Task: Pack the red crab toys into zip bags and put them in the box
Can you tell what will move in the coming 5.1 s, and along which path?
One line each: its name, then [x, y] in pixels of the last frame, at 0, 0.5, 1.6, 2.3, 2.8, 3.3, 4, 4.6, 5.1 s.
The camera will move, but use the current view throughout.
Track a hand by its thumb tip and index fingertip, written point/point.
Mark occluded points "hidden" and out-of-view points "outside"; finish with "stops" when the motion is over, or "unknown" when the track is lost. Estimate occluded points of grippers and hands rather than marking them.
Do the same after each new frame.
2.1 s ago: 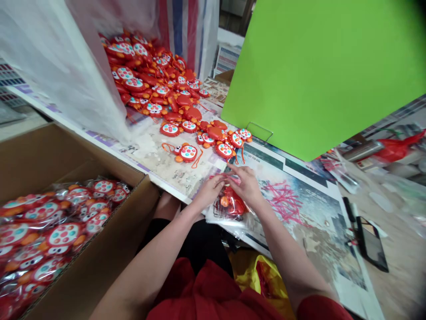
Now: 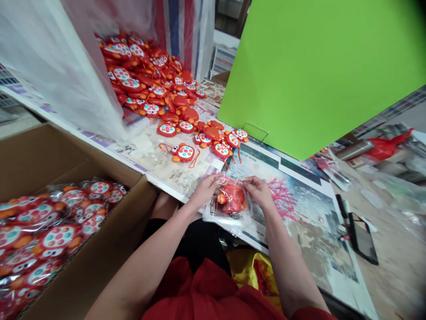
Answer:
red crab toy: [232, 198] [239, 193] [232, 194] [230, 196] [223, 180] hidden hidden hidden hidden
clear plastic bag: [231, 196] [238, 192] [232, 194] [229, 196] [223, 180] hidden hidden hidden hidden
left hand: [223, 181]/[225, 175] [222, 177]/[223, 174] [224, 179]/[224, 178] [221, 180]/[221, 182] [210, 169]/[207, 158] unknown
right hand: [244, 183]/[243, 183] [255, 183]/[254, 181] [250, 184]/[250, 180] [247, 183]/[247, 180] [240, 189]/[238, 177] [234, 190]/[230, 181] [235, 186]/[232, 179] [235, 184]/[232, 180] [216, 158]/[219, 144]

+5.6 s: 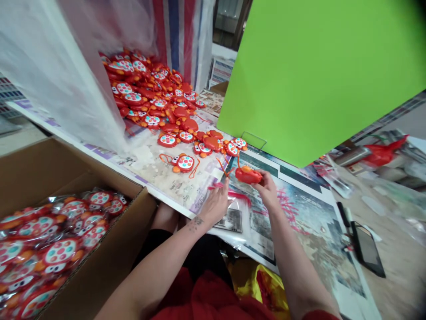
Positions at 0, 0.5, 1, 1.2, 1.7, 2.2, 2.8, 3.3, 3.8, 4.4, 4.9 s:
red crab toy: [248, 175] [240, 186] [234, 205] [234, 203] [235, 203] [236, 202] [235, 214] [235, 214] [239, 219] stops
clear plastic bag: [231, 212] [231, 212] [231, 213] [231, 212] [232, 213] [233, 210] [236, 211] [236, 211] [240, 215] stops
left hand: [231, 200]/[227, 180] [229, 200]/[231, 199] [234, 200]/[231, 199] [233, 199]/[232, 198] [233, 200]/[232, 200] [234, 197]/[233, 198] [231, 190]/[230, 181] [228, 192]/[231, 192] [235, 196]/[236, 197] [234, 197]/[237, 193] [234, 197]/[235, 198]
right hand: [251, 183]/[253, 172] [246, 189]/[244, 178] [235, 189]/[226, 188] [244, 186]/[237, 185] [243, 194]/[237, 185] [244, 191]/[237, 182] [249, 188]/[246, 177] [245, 190]/[244, 179] [242, 193]/[238, 184] [243, 193]/[242, 185] [240, 194]/[235, 187]

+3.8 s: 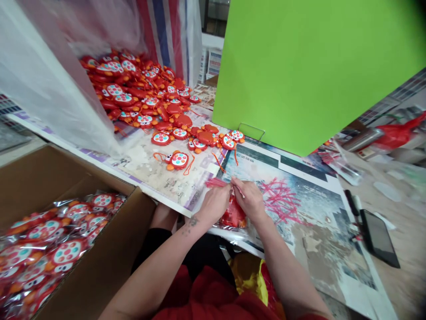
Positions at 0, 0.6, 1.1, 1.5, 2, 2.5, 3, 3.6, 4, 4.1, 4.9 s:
red crab toy: [232, 214] [232, 215] [233, 216] [233, 217] [228, 207] [228, 207] [228, 206] stops
clear plastic bag: [232, 211] [232, 212] [233, 214] [232, 214] [227, 204] stops
pink adhesive backing strip: [238, 190] [238, 191] [239, 191] [237, 186] [269, 182] [265, 188] hidden hidden hidden hidden hidden
left hand: [229, 191]/[231, 192] [229, 191]/[232, 187] [229, 192]/[231, 193] [230, 194]/[237, 191] [214, 189]/[218, 187] [216, 189]/[218, 190] [213, 188]/[214, 191] [215, 188]/[216, 185] [213, 186]/[216, 183] [213, 186]/[216, 183] [213, 189]/[213, 187]
right hand: [236, 188]/[230, 178] [236, 188]/[235, 179] [234, 189]/[228, 182] [241, 185]/[241, 180] [283, 181]/[279, 176] [272, 181]/[278, 171] [253, 179]/[252, 178] [237, 186]/[236, 188] [242, 185]/[241, 184] [243, 184]/[241, 183] [239, 184]/[237, 177]

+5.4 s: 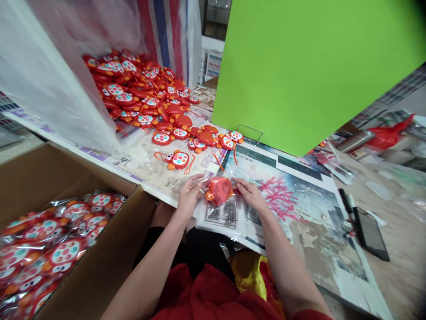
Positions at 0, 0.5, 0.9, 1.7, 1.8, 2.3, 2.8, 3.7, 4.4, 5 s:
red crab toy: [219, 190] outside [12, 260] stops
clear plastic bag: [218, 190] outside [13, 258] stops
red crab toy: [180, 160] [180, 160] [180, 160] [180, 160] [180, 160] [180, 160] [183, 162] [219, 160] [227, 177] [226, 185]
left hand: [204, 180]/[202, 175] [126, 181]/[127, 164] [225, 193]/[224, 190] [227, 190]/[225, 187] [229, 191]/[226, 189] [221, 191]/[225, 186] [223, 190]/[228, 182] [224, 190]/[226, 180] [229, 191]/[227, 190] [227, 188]/[227, 189]
right hand: [236, 185]/[230, 179] [229, 191]/[225, 183] [230, 190]/[223, 185] [231, 188]/[224, 186] [231, 187]/[224, 185] [201, 168]/[196, 158] [188, 172]/[183, 158] [215, 166]/[214, 158] [232, 176]/[235, 170] [238, 186]/[234, 180]

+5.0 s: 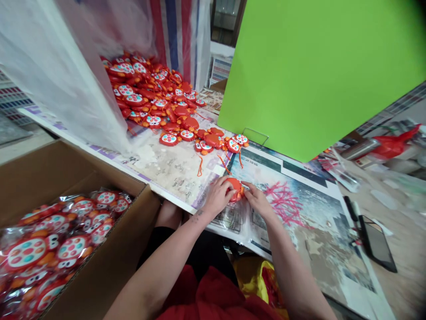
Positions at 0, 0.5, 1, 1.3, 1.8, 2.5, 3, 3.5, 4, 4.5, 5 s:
red crab toy: [233, 188] [232, 190] [235, 215] [233, 210] [232, 214] [235, 213] [234, 213] [233, 211] [235, 214] [234, 213] [230, 206]
pink adhesive backing strip: hidden hidden hidden hidden [237, 194] [268, 191] [273, 192] hidden hidden hidden hidden
left hand: [233, 191]/[233, 192] [233, 195]/[233, 196] [235, 192]/[237, 194] [224, 186]/[221, 177] [229, 193]/[236, 192] [225, 193]/[231, 192] [222, 193]/[225, 192] [221, 193]/[223, 194] [223, 194]/[225, 189] [219, 194]/[220, 198] [219, 190]/[217, 187]
right hand: [244, 190]/[240, 183] [246, 191]/[241, 184] [246, 187]/[243, 186] [254, 186]/[251, 185] [234, 191]/[227, 181] [277, 196]/[276, 192] [282, 204]/[284, 192] [269, 196]/[265, 191] [250, 198]/[249, 196] [255, 196]/[251, 197] [246, 184]/[244, 178]

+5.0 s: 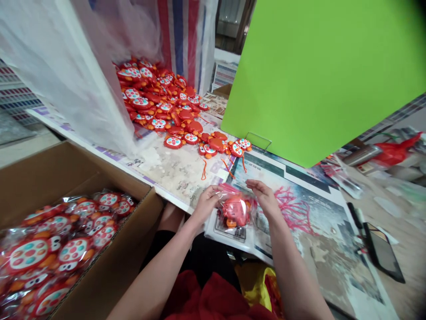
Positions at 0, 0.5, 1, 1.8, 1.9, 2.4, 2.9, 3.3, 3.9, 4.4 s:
red crab toy: [235, 210] [227, 199] [176, 210] [10, 245] stops
clear plastic bag: [235, 209] [226, 198] [176, 209] [10, 243] stops
red crab toy: hidden hidden hidden [226, 149] [227, 150] [230, 171] [232, 172] [249, 178] [253, 186] [237, 191]
left hand: [224, 194]/[222, 191] [209, 185]/[205, 185] unknown
right hand: [251, 188]/[249, 182] [245, 180]/[238, 181] [240, 181]/[232, 182] [231, 175]/[232, 177] [230, 178]/[234, 180] [225, 179]/[226, 169] [232, 176]/[231, 164] [250, 179]/[255, 175] [256, 186]/[260, 182] [243, 188]/[241, 183]

